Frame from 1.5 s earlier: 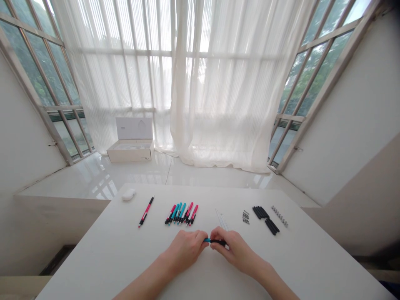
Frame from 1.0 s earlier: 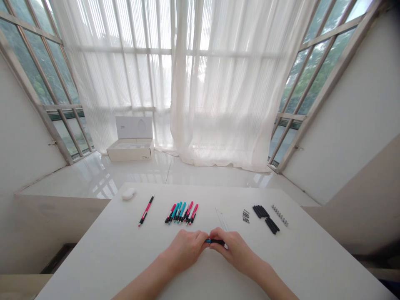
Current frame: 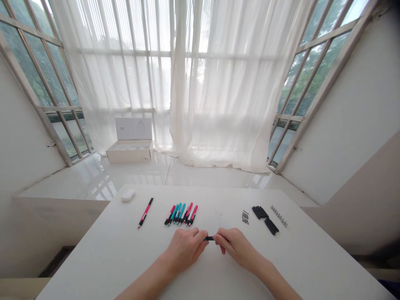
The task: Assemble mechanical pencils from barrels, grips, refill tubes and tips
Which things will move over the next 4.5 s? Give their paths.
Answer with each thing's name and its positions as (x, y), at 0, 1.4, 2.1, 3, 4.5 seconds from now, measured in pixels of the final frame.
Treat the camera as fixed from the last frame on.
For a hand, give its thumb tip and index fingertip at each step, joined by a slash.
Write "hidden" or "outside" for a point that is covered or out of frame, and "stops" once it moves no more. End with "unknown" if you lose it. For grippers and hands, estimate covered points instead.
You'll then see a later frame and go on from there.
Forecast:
silver cone tip: (286, 225) hidden (285, 222) (217, 232) (221, 229)
left hand: (205, 242)/(205, 241) (205, 241)/(203, 242) (204, 239)/(203, 240) (203, 237)/(203, 236) (201, 233)/(202, 236)
right hand: (215, 235)/(219, 249) (252, 206)/(253, 210) (282, 222)/(286, 227) (218, 233)/(217, 234) (220, 226)/(226, 240)

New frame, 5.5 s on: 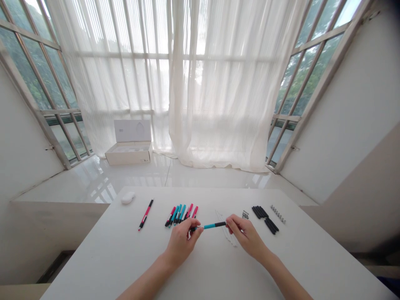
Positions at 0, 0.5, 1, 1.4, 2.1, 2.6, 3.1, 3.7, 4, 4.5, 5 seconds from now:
teal pencil with black grip: (208, 227) (208, 228) (200, 224) (144, 204) (146, 208) (143, 215) stops
pink pencil barrel: (171, 216) (171, 216) (171, 216) (171, 216) (171, 216) (171, 216) (173, 211) (173, 207) (185, 214) (203, 236) (203, 236)
thin white refill tube: hidden hidden hidden hidden hidden hidden (239, 236) (239, 238) (239, 239) (234, 226) (232, 218)
silver cone tip: (226, 223) (225, 227) (213, 214) (151, 193) hidden hidden hidden hidden hidden hidden hidden
left hand: (200, 229)/(200, 228) (201, 231)/(198, 235) (195, 229)/(195, 231) (142, 206)/(143, 207) (141, 216)/(142, 218) (169, 211)/(171, 213) (173, 214)/(173, 216) (173, 210)/(175, 207) (185, 218)/(189, 215) (202, 243)/(207, 241) (202, 240)/(208, 239)
right hand: (227, 220)/(231, 234) (225, 222)/(233, 236) (226, 222)/(227, 236) (231, 217)/(237, 227) (233, 217)/(236, 226) (233, 221)/(229, 224) (232, 224)/(232, 230) (234, 224)/(237, 233) (236, 225)/(239, 235) (237, 224)/(238, 232) (229, 217)/(230, 222)

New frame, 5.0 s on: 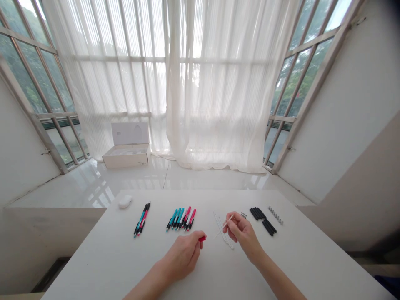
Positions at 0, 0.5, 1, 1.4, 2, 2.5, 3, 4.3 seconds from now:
thin white refill tube: (229, 221) (217, 232) (211, 239) (210, 239) (209, 240) (211, 245) (208, 238) (210, 243)
small metal spring: hidden hidden hidden hidden hidden hidden (244, 222) (217, 242)
left hand: (199, 243)/(206, 242) (200, 243)/(205, 243) (201, 243)/(204, 244) (201, 243)/(204, 244) (201, 245)/(205, 244) (203, 246)/(202, 252) stops
right hand: (226, 219)/(227, 224) (219, 229)/(222, 231) (215, 240)/(214, 243) (214, 239)/(213, 242) (213, 241)/(212, 245) (210, 248)/(211, 248) (249, 223)/(247, 226) (223, 244)/(222, 246)

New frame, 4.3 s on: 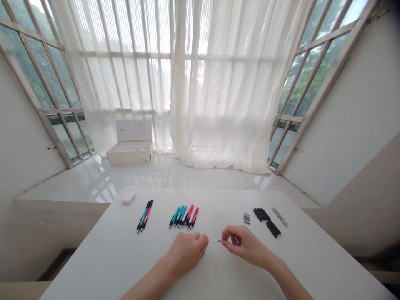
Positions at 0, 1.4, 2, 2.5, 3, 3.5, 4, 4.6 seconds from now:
black pencil grip: hidden hidden (253, 211) (219, 235) (216, 236) (211, 238) (211, 241) (210, 242)
small metal spring: (220, 242) (212, 244) (211, 241) (209, 236) (208, 237) hidden hidden hidden
left hand: (205, 244)/(204, 248) (205, 246)/(205, 248) (205, 243)/(204, 246) (203, 238)/(203, 241) (204, 240)/(203, 242) (203, 242)/(210, 239) (204, 245)/(206, 244) (205, 246)/(204, 245)
right hand: (226, 244)/(225, 246) (252, 213)/(250, 214) (256, 215)/(257, 218) (226, 237)/(224, 239) (222, 239)/(221, 240) (218, 241)/(216, 243) (217, 243)/(216, 245) (214, 245)/(215, 248)

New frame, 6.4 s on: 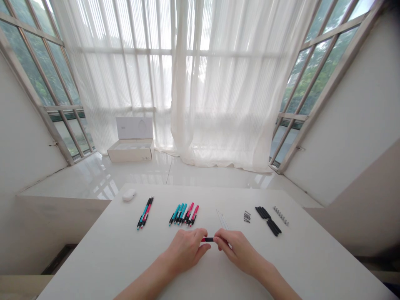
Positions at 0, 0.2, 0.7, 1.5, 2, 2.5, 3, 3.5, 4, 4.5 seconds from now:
silver cone tip: (287, 223) (287, 223) (287, 223) (287, 222) (281, 213) (219, 231) (216, 233) (216, 233) (218, 236) (217, 237)
left hand: (207, 245)/(205, 241) (205, 242)/(205, 242) (204, 241)/(205, 242) (204, 243)/(204, 244) (204, 240)/(203, 243) (201, 235)/(202, 238) stops
right hand: (216, 239)/(218, 249) (215, 241)/(215, 247) (220, 236)/(220, 238) (281, 219)/(289, 225) (277, 210)/(280, 214) (219, 232)/(219, 231) (216, 234)/(215, 234) (217, 235)/(218, 241) (218, 234)/(225, 248) (217, 235)/(227, 251)

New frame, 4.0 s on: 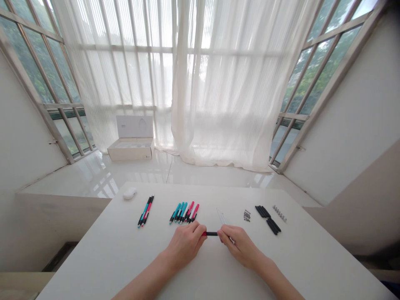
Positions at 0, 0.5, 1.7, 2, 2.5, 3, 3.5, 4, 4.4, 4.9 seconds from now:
pink pencil barrel: (204, 234) (204, 235) (166, 203) (158, 204) hidden hidden hidden (161, 214) stops
teal pencil barrel: (174, 212) (174, 212) (174, 212) (174, 212) (174, 212) (175, 209) (177, 201) (198, 222) (204, 234) (204, 235)
black pencil grip: (212, 234) (212, 235) (170, 193) (161, 197) (164, 200) stops
thin white refill tube: hidden hidden hidden hidden hidden hidden (236, 235) (235, 227) (229, 230) (225, 227)
silver cone tip: (219, 234) (218, 235) (171, 189) hidden hidden hidden hidden hidden hidden hidden
left hand: (204, 236)/(204, 236) (205, 235)/(203, 239) (167, 204)/(171, 198) (156, 208)/(161, 203) (173, 209)/(175, 210) (173, 211)/(173, 214) (176, 207)/(180, 200) (195, 229)/(202, 222) (202, 237)/(205, 237) (201, 237)/(203, 238)
right hand: (219, 232)/(225, 247) (218, 234)/(227, 249) (224, 226)/(230, 239) (223, 229)/(234, 240) (232, 219)/(228, 222) (232, 223)/(228, 227) (234, 223)/(237, 229) (239, 224)/(238, 230) (230, 222)/(234, 226) (230, 225)/(232, 226)

